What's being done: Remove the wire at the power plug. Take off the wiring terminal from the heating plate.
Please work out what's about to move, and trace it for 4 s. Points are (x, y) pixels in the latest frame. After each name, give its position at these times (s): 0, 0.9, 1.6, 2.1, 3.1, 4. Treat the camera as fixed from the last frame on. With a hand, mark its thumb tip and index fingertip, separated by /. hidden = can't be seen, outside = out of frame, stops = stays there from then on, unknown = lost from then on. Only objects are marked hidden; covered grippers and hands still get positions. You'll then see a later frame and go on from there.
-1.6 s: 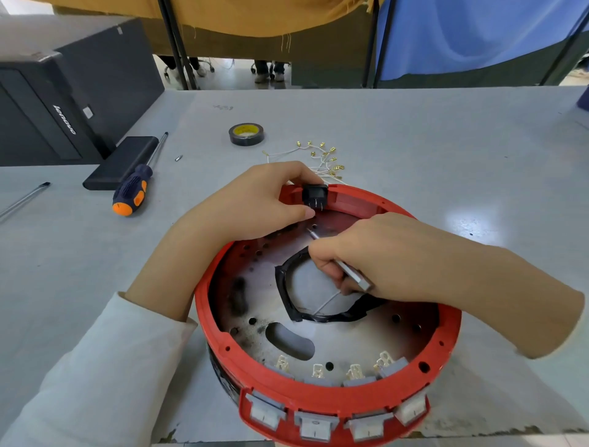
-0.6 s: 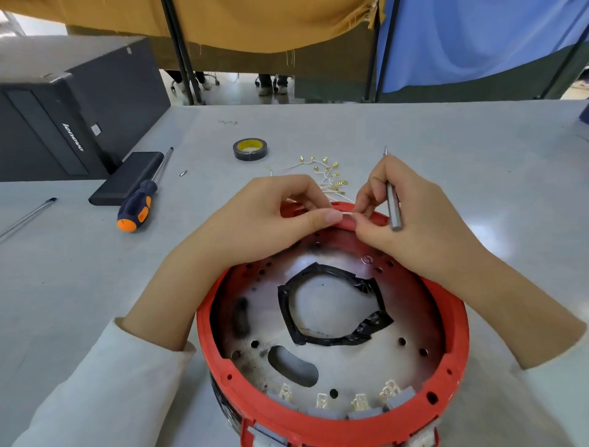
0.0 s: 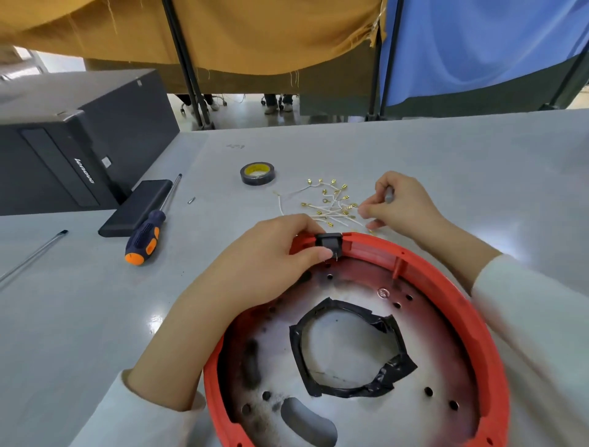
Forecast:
round red appliance base with metal plate: (355, 364) (343, 363) (347, 361) (356, 363) stops
slim silver screwdriver: (389, 194) (408, 241) hidden hidden hidden hidden
left hand: (329, 247)/(329, 239) (331, 247)/(330, 240) (325, 273)/(318, 242) (296, 242)/(299, 240) (313, 250)/(321, 232) (316, 245)/(320, 239)
right hand: (365, 215)/(377, 197) (401, 231)/(386, 215) (310, 274)/(307, 234) (305, 253)/(314, 229) (336, 245)/(335, 230) (319, 250)/(324, 224)

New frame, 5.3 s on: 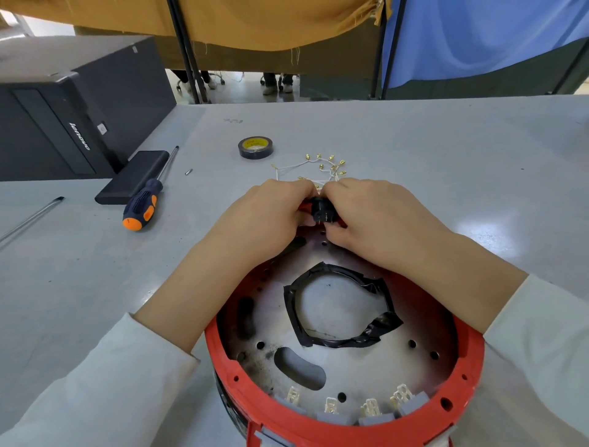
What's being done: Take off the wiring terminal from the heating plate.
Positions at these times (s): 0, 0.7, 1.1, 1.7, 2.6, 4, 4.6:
round red appliance base with metal plate: (343, 324) (344, 325) (346, 325) (348, 325) (348, 323) (346, 317) (340, 310)
black power socket: (323, 209) (323, 209) (325, 209) (323, 208) (321, 207) (368, 189) (366, 193)
left hand: (309, 212)/(314, 208) (303, 209)/(320, 198) (311, 212)/(321, 199) (307, 208)/(308, 204) (301, 211)/(314, 203) (307, 213)/(316, 205) (293, 214)/(306, 205)
right hand: (323, 211)/(325, 198) (323, 206)/(323, 186) (325, 207)/(327, 182) (320, 209)/(329, 190) (307, 218)/(322, 186) (360, 185)/(367, 185) (366, 193)/(379, 211)

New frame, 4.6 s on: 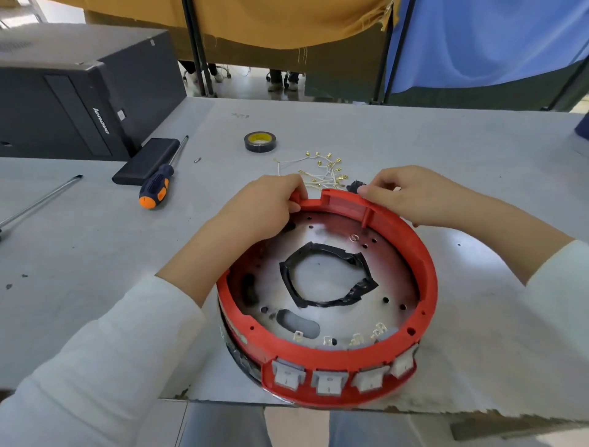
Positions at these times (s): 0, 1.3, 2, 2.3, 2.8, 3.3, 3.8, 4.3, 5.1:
round red appliance base with metal plate: (327, 288) (325, 290) (333, 297) (333, 299) (340, 303) stops
gray rocker switch: (288, 374) (353, 212) (326, 209) (326, 207) (322, 206) (322, 207) (323, 206) (322, 206) (319, 201)
left hand: (291, 202)/(302, 195) (244, 230)/(249, 175) (322, 205)/(311, 198) (319, 207)/(316, 196) (300, 199)/(303, 201) (311, 199)/(308, 197) (312, 204)/(303, 196) (297, 206)/(300, 196) (297, 202)/(302, 196)
right hand: (355, 186)/(366, 203) (353, 215)/(353, 194) (329, 209)/(323, 197) (325, 202)/(321, 194) (325, 199)/(317, 192) (328, 207)/(316, 193) (326, 207)/(319, 198) (328, 204)/(322, 195) (325, 199)/(321, 193)

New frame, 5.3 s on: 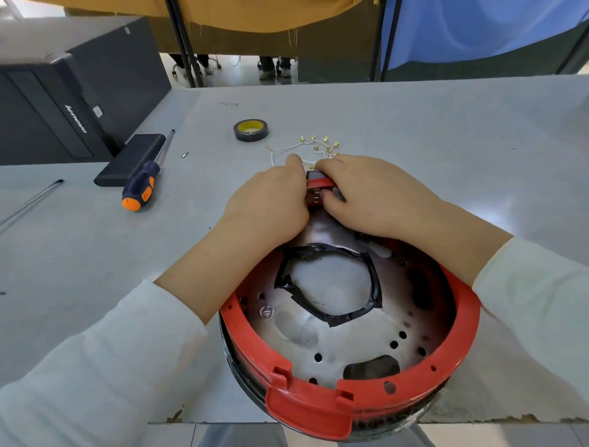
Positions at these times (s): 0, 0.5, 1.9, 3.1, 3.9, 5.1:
gray rocker switch: (316, 177) (315, 170) (367, 148) (375, 157) stops
gray rocker switch: (339, 195) (339, 195) (339, 195) (317, 202) (316, 199) (314, 197)
left hand: (296, 190)/(292, 177) (311, 193)/(312, 164) (319, 190)/(316, 183) (300, 201)/(319, 175) (295, 200)/(303, 182) (300, 198)/(303, 180)
right hand: (321, 186)/(323, 183) (317, 158)/(317, 163) (362, 151)/(358, 137) (322, 192)/(314, 192) (323, 198)/(307, 189) (326, 199)/(309, 194)

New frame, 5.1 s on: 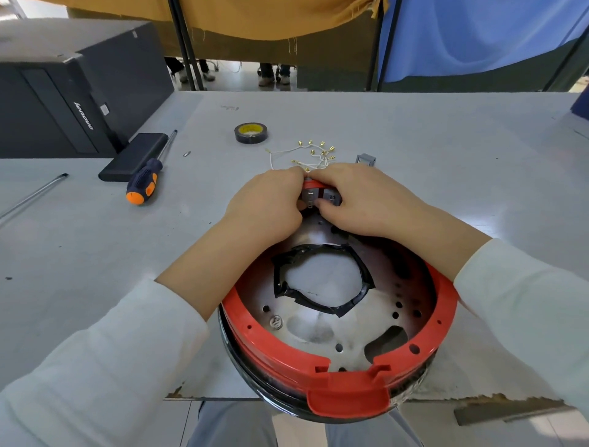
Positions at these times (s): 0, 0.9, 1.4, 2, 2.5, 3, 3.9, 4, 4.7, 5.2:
round red appliance base with metal plate: (336, 293) (331, 289) stops
gray rocker switch: (310, 195) (313, 194) (312, 192) (313, 189) (312, 190) (311, 190) (312, 173) (315, 172) (356, 144) (392, 164)
left hand: (297, 197)/(300, 180) (296, 196)/(308, 177) (294, 191)/(301, 177) (299, 193)/(310, 175) (294, 194)/(297, 180) (291, 192)/(294, 175) (288, 184)/(312, 139) (285, 188)/(315, 138) (293, 187)/(305, 177) (303, 187)/(304, 178)
right hand: (321, 198)/(305, 193) (322, 195)/(316, 196) (323, 193)/(312, 195) (319, 191)/(304, 186) (323, 191)/(314, 190) (319, 189)/(319, 188) (305, 172)/(316, 174) (304, 172)/(319, 181) (356, 130)/(349, 144) (385, 169)/(385, 155)

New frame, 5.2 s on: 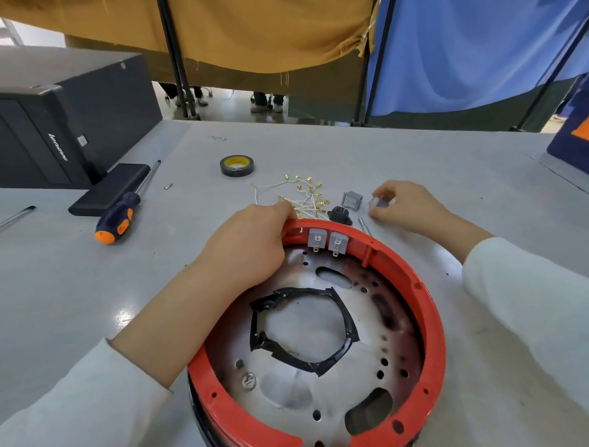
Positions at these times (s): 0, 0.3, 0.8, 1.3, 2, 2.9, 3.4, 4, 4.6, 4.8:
round red appliance base with metal plate: (317, 339) (319, 337) (320, 337) (321, 337) (324, 327) (324, 333) stops
gray rocker switch: (352, 200) (352, 200) (340, 191) stops
gray rocker switch: (379, 203) (373, 201) (371, 200) (370, 199) (363, 199) stops
left hand: (287, 230)/(288, 220) (288, 229)/(290, 218) (285, 228)/(292, 219) (279, 228)/(292, 218) (255, 233)/(265, 221) (279, 228)/(286, 213) (283, 231)/(287, 215) (289, 229)/(292, 212) stops
right hand: (372, 207)/(372, 194) (360, 211)/(349, 182) (333, 196)/(343, 187) (358, 204)/(370, 194) (304, 215)/(295, 218) (306, 223)/(307, 221) (309, 225)/(305, 218) (309, 233)/(308, 221) (310, 230)/(311, 224) (307, 230)/(308, 219)

